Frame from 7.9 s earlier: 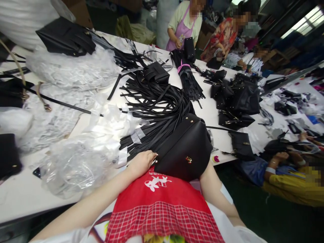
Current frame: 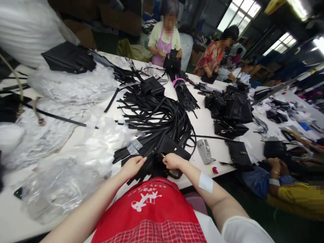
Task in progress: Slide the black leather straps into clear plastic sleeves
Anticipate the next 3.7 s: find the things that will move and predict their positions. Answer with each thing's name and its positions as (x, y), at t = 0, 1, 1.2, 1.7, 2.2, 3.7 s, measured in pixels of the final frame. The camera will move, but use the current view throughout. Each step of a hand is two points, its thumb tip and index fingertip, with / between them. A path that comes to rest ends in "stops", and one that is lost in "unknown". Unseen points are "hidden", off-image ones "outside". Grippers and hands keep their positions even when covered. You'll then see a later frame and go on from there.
black leather handbag with gold clasp: (166, 159) (172, 160) (163, 164) (162, 162) (161, 164) (165, 161)
left hand: (147, 158)/(141, 167) (165, 159)/(160, 159) (156, 163)/(152, 164) (154, 159)/(149, 165) stops
right hand: (168, 166)/(168, 166) (173, 159)/(180, 159) (160, 163)/(161, 159) (157, 160)/(157, 160) (158, 160)/(158, 161) (154, 162)/(154, 162)

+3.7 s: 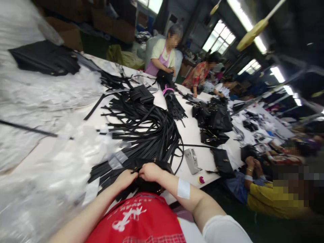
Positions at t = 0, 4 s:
left hand: (138, 174)/(135, 181) outside
right hand: (141, 177)/(140, 177) outside

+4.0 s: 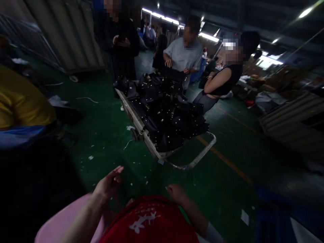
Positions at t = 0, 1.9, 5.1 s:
left hand: (119, 173)/(120, 167) (147, 123)/(146, 126) unknown
right hand: (166, 186)/(167, 192) (183, 101)/(183, 102) unknown

